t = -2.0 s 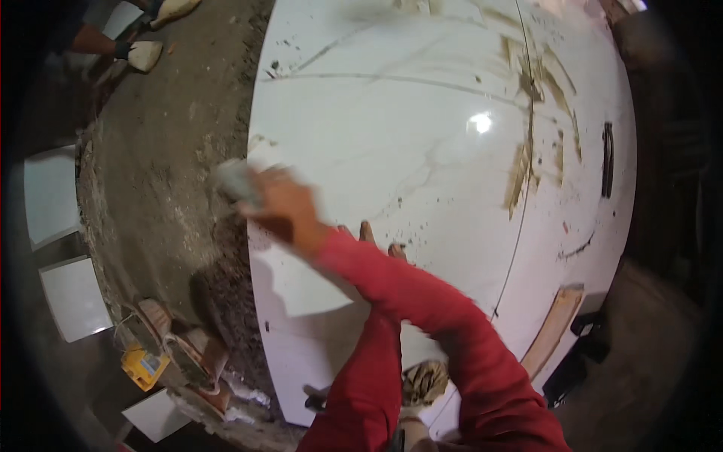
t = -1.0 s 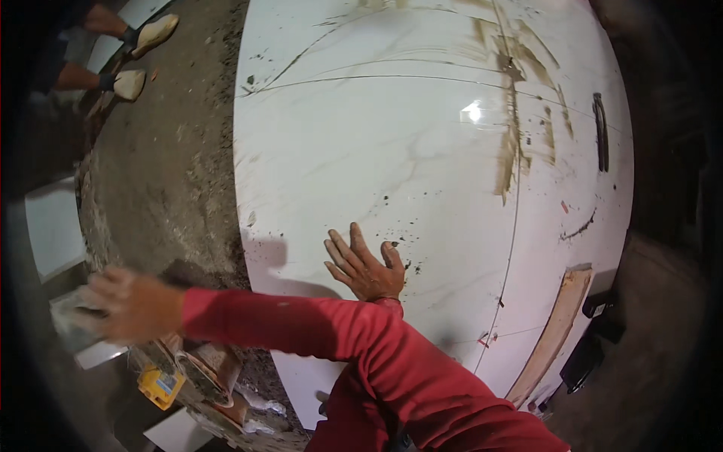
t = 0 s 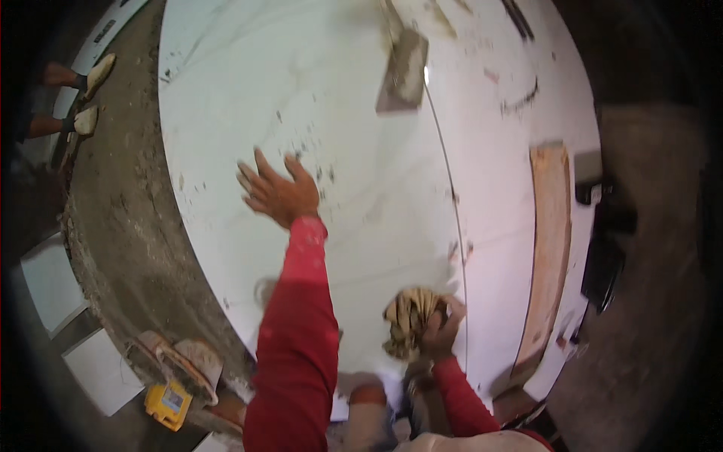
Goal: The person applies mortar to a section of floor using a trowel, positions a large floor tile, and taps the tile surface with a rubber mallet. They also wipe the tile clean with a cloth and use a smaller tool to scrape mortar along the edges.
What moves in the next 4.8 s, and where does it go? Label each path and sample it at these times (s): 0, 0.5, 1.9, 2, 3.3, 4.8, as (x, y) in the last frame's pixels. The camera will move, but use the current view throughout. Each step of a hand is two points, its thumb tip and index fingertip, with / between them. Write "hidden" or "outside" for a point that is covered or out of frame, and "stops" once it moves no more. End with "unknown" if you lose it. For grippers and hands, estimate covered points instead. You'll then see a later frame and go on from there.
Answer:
dirty beige cloth: (412, 321) (420, 319) (475, 245) (467, 257) (478, 239) (520, 259)
left hand: (290, 157)/(257, 150) (335, 296)/(320, 275) (354, 346)/(340, 343) stops
right hand: (433, 306)/(447, 292) (408, 318)/(415, 306) (467, 255)/(487, 232) (458, 267)/(479, 242) (450, 262)/(487, 234) (449, 266)/(468, 245)

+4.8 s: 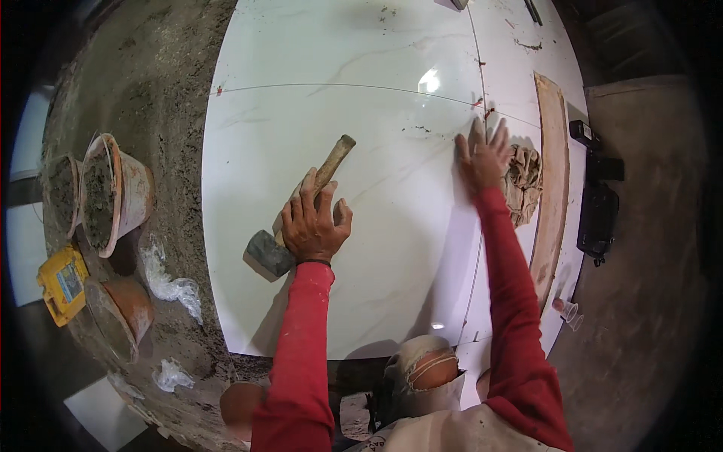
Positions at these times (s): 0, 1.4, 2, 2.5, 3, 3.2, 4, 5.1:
left hand: (338, 202)/(333, 183) (367, 218)/(356, 195) (381, 316)/(402, 295) (401, 331)/(401, 302) (291, 298)/(264, 274) (283, 263)/(248, 241) (291, 170)/(249, 130) (267, 270)/(244, 243)
right hand: (469, 138)/(490, 115) (516, 215)/(516, 199) (376, 310)/(374, 286) (409, 336)/(391, 318) (388, 283)/(409, 267) (392, 246)/(427, 220) (393, 165)/(428, 141) (418, 217)/(436, 192)

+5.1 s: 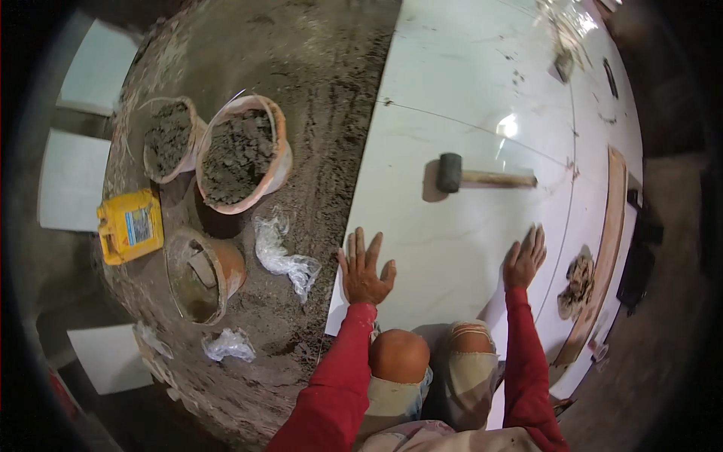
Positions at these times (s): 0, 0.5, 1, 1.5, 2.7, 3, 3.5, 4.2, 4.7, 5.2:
rubber mallet with wooden handle: (482, 177) (482, 177) (482, 177) (486, 188) (460, 198) (468, 201) (478, 214) (460, 253) (452, 247) (449, 282)
left hand: (393, 261)/(381, 233) (402, 269)/(390, 241) (396, 266)/(387, 244) (395, 260)/(384, 233) (402, 187)/(388, 155) (402, 188)/(389, 155) (396, 140)/(383, 108) unknown
right hand: (516, 244)/(534, 228) (383, 130)/(412, 104) (387, 138)/(410, 113) (490, 199)/(490, 183) (462, 213)/(464, 208) (466, 216)/(469, 211) (475, 235)/(475, 221) (461, 260)/(472, 253) (453, 267)/(465, 259) (455, 274)/(467, 265)

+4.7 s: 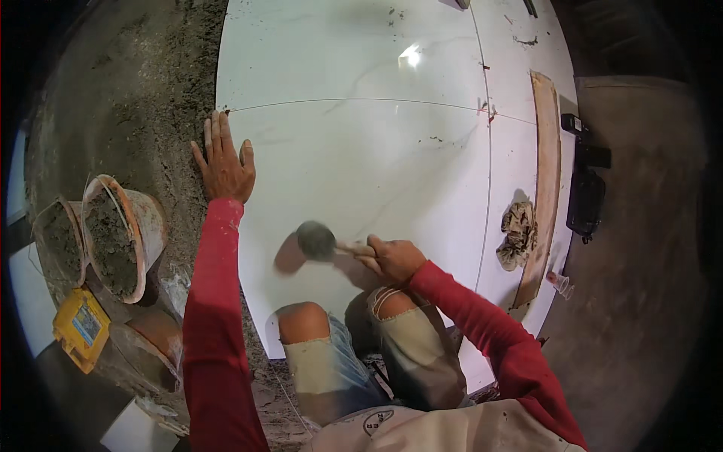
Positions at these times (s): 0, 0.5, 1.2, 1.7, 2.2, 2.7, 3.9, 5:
rubber mallet with wooden handle: (348, 249) (353, 292) (338, 258) (383, 284) (380, 261) (362, 251) (349, 263) (371, 303)
right hand: (355, 270)/(367, 255) (356, 283)/(369, 265) (360, 283)/(371, 266) (374, 278)/(383, 259) (384, 271)/(388, 256) (374, 277)/(384, 257) (366, 287)/(379, 266) (393, 286)/(389, 272)

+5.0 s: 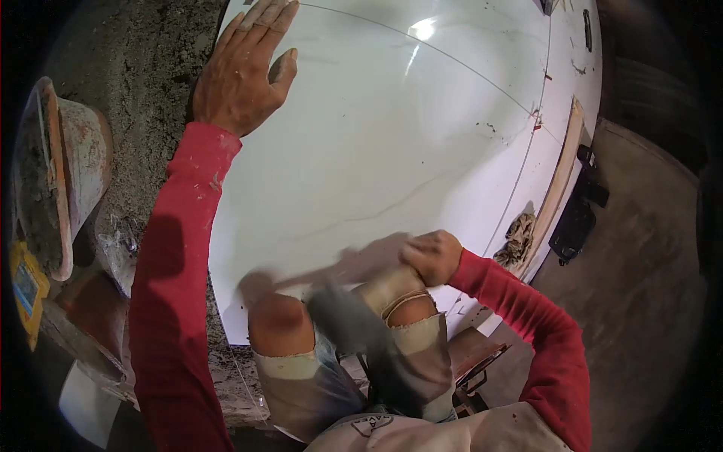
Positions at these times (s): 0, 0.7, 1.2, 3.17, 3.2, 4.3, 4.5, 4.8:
rubber mallet with wooden handle: (378, 298) (352, 325) (350, 311) (390, 320) (396, 330) (395, 238) stops
left hand: (288, 55)/(290, 2) (290, 49)/outside (297, 49)/outside (304, 48)/(287, 2) (303, 47)/(286, 1) (296, 40)/outside (293, 43)/(289, 0) (285, 114)/(281, 66)
right hand: (405, 281)/(406, 266) (381, 296)/(392, 272) (378, 294)/(386, 267) (407, 290)/(408, 271) (406, 283)/(409, 265) (496, 135)/(524, 132) (508, 118)/(531, 121) (506, 123)/(530, 126)

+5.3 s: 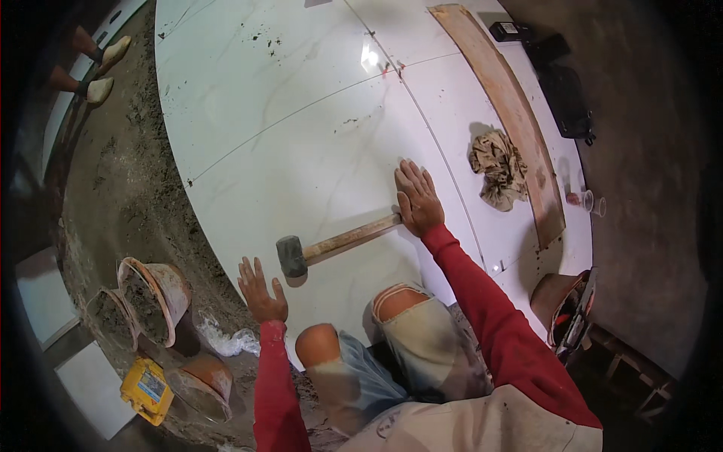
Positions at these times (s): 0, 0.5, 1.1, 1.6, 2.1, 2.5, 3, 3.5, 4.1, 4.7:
rubber mallet with wooden handle: (332, 243) (317, 248) (380, 326) (372, 356) (396, 316) (401, 242) (408, 248) stops
left hand: (274, 281)/(256, 258) (265, 276)/(249, 257) (298, 317)/(277, 305) (296, 321)/(276, 307) (300, 314)/(278, 306) (379, 323)/(358, 311) (312, 377)/(301, 375) (322, 395)/(317, 394) (322, 366)/(300, 361) (344, 326)/(322, 310)
right hand: (400, 195)/(398, 171) (344, 241)/(344, 221) (402, 337)/(401, 320) (399, 356)/(391, 342) (417, 325)/(415, 315) (428, 252)/(424, 237) (409, 296)/(400, 287) (373, 363)/(345, 348) (345, 365)/(326, 355) (533, 307)/(540, 295)

